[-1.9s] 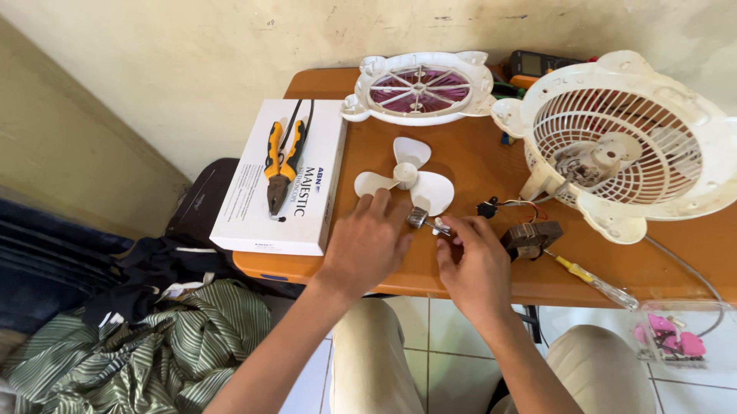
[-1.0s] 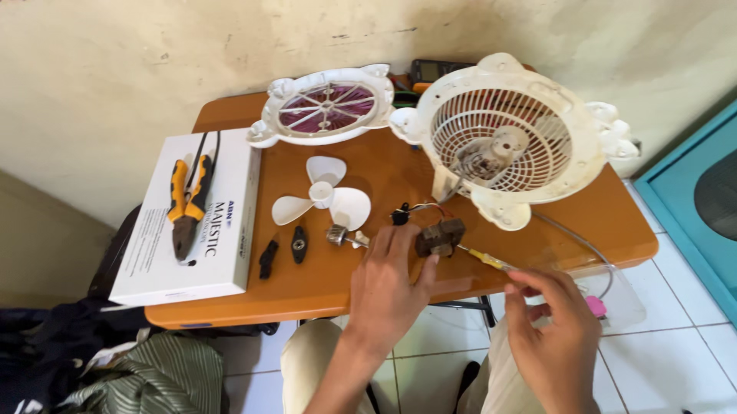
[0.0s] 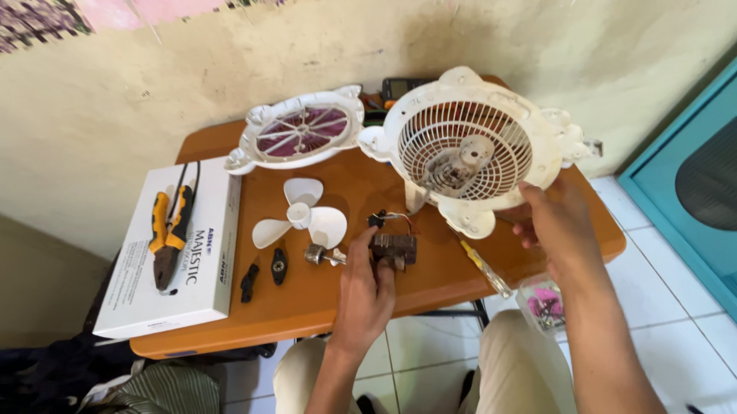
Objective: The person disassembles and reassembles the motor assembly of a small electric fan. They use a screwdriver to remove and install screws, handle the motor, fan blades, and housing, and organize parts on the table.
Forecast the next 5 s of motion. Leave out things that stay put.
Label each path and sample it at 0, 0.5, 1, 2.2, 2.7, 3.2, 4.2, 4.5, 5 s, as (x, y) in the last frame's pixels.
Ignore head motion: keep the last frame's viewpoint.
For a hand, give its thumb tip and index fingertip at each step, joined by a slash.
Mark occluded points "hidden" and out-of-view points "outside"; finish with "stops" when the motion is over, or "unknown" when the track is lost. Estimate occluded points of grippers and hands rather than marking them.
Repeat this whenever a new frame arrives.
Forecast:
brown motor stator with wires: (394, 248) (388, 251) (385, 249) (379, 246) stops
cream rear fan housing: (466, 149) (461, 137) (445, 146) stops
white vented motor cover: hidden (572, 154) (562, 144) (576, 197) stops
left hand: (382, 263)/(375, 226) (376, 262)/(364, 228) (378, 262)/(363, 231) (367, 272)/(346, 239) (371, 334)/(368, 313) (359, 378)/(360, 368) (311, 253)/(308, 225) (322, 262)/(322, 232) (311, 257)/(311, 230)
right hand: (527, 187)/(529, 186) (512, 194)/(512, 182) (564, 141)/(576, 129) (591, 255)/(595, 249) (540, 346)/(541, 340) (503, 358)/(507, 352) unknown

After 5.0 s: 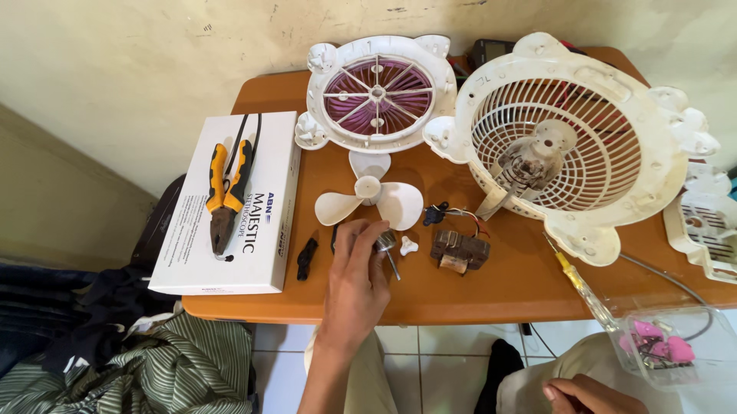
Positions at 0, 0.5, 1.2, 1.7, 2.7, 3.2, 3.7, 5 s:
metal rotor with shaft: (383, 241) (389, 248) (445, 316) (480, 313) (460, 264) stops
left hand: (380, 253)/(385, 224) (386, 258)/(390, 236) (443, 339)/(438, 303) (416, 275)/(418, 246) (450, 292)/(445, 258) (450, 282)/(441, 259) (445, 282)/(439, 252) (298, 279)/(293, 266)
right hand: (548, 382)/(555, 384) (559, 382)/(566, 380) (452, 356)/(443, 354) (511, 325)/(500, 320) (483, 289)/(479, 283) (466, 296)/(468, 281) (503, 291)/(504, 262) (496, 298)/(496, 274)

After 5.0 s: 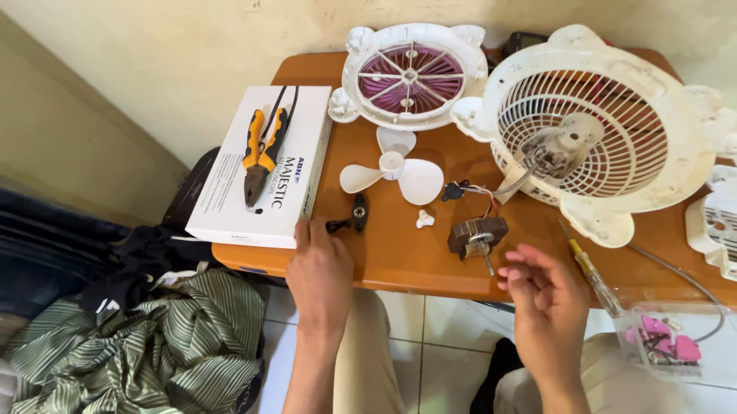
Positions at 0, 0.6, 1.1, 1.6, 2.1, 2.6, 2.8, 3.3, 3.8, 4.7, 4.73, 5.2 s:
black bearing bracket: (334, 227) (449, 274) (490, 298) (481, 305) (455, 316) (471, 332) (485, 342) (502, 333) (502, 334) (517, 348) (521, 351) (529, 362)
black bearing bracket: (359, 212) (359, 212) (359, 212) (359, 212) (359, 212) (359, 212) (359, 212) (375, 201) (417, 279) (478, 358) (478, 363) (480, 372)
left hand: (328, 232)/(324, 220) (432, 279)/(425, 263) (478, 306)/(469, 289) (477, 316)/(464, 285) (457, 322)/(440, 288) (426, 322)/(439, 309) (380, 253)/(370, 235) (375, 208)/(366, 193) (402, 284)/(403, 265) (460, 357)/(466, 346) (461, 360)/(468, 353) (475, 366)/(479, 382)
right hand: (516, 271)/(518, 248) (513, 287)/(516, 268) (516, 314)/(511, 295) (506, 321)/(498, 308) (472, 331)/(470, 313) (482, 340)/(489, 333) (497, 347)/(505, 346) (505, 348)/(515, 335) (503, 350)/(512, 323) (517, 358)/(518, 333) (520, 358)/(520, 335) (524, 365)/(525, 346)

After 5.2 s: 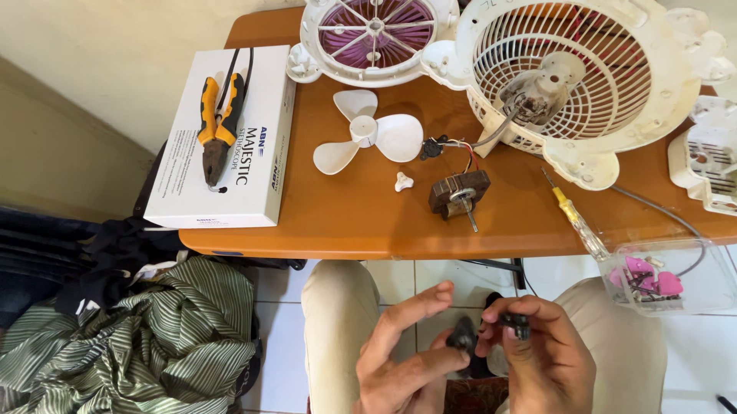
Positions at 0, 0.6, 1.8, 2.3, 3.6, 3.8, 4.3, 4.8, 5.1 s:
black bearing bracket: (515, 323) (511, 327) (499, 328) (493, 324) (485, 335) (487, 337) (490, 343) (488, 347) (492, 349)
black bearing bracket: (463, 340) (468, 345) (489, 325) (485, 322) (474, 324) stops
left hand: (458, 334)/(462, 351) (458, 347)/(467, 352) (493, 366)/(489, 323) (506, 366)/(477, 313) (479, 350)/(471, 316) (480, 351)/(473, 319) (484, 356)/(478, 326) (478, 355)/(475, 326) (481, 357)/(480, 334)
right hand: (511, 326)/(511, 307) (519, 343)/(523, 317) (514, 328)/(500, 314) (507, 328)/(484, 309) (498, 344)/(494, 320) (498, 343)/(496, 320) (500, 351)/(496, 330) (497, 360)/(494, 333) (502, 365)/(496, 339)

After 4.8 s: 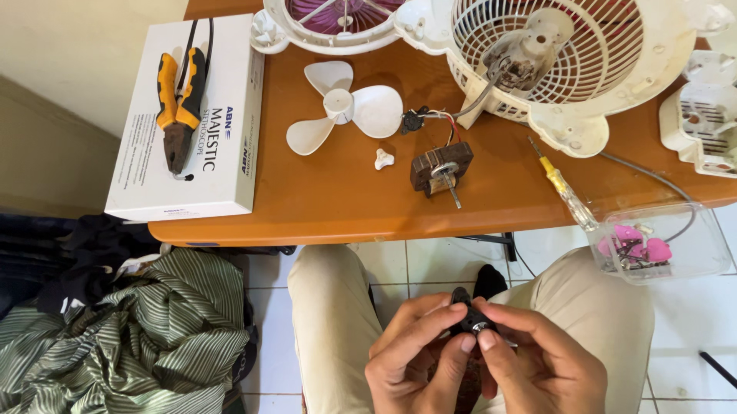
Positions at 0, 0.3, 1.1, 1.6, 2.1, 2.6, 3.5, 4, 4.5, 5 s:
white three-blade propeller: (337, 103) (337, 103) (337, 103) (337, 103) (340, 90) (331, 88) stops
black bearing bracket: (479, 324) (484, 326) (494, 328) (487, 275) (471, 210) (458, 201) (453, 200) (453, 179) (450, 173) (450, 173)
black bearing bracket: (461, 306) (466, 306) (481, 309) (377, 216) (356, 161) stops
left hand: (467, 335)/(463, 306) (471, 337)/(468, 314) (480, 335)/(481, 315) (384, 235)/(375, 219) (367, 174)/(364, 141) (443, 212)/(439, 134) (443, 211)/(431, 132) (437, 195)/(425, 136) (437, 188)/(429, 142) (433, 185)/(429, 142)
right hand: (488, 338)/(485, 310) (494, 342)/(487, 316) (500, 344)/(496, 314) (493, 288)/(491, 267) (480, 216)/(484, 198) (469, 207)/(475, 190) (468, 202)/(471, 189) (474, 183)/(485, 152) (469, 177)/(475, 142) (468, 178)/(476, 143)

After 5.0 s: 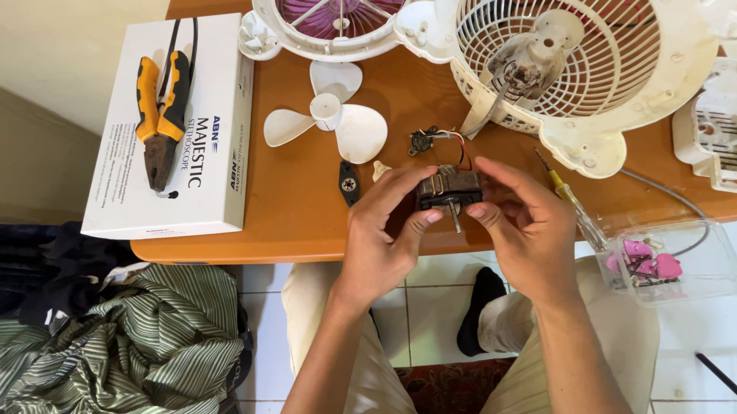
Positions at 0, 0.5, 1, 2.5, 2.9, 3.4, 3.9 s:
metal rotor with shaft: (451, 195) (447, 199) (446, 202) (445, 206) (446, 205) (453, 208) (453, 211)
black bearing bracket: (451, 200) (447, 204) (447, 209) (445, 214) stops
left hand: (434, 213)/(430, 170) (429, 217)/(435, 172) (423, 217)/(434, 173) (426, 228)/(438, 178) (424, 232)/(436, 181) (417, 232)/(446, 182) (428, 233)/(455, 193)
right hand: (470, 205)/(478, 167) (465, 210)/(472, 178) (463, 212)/(471, 183) (465, 226)/(469, 182) (467, 225)/(470, 181) (462, 228)/(475, 209) (450, 224)/(464, 210)

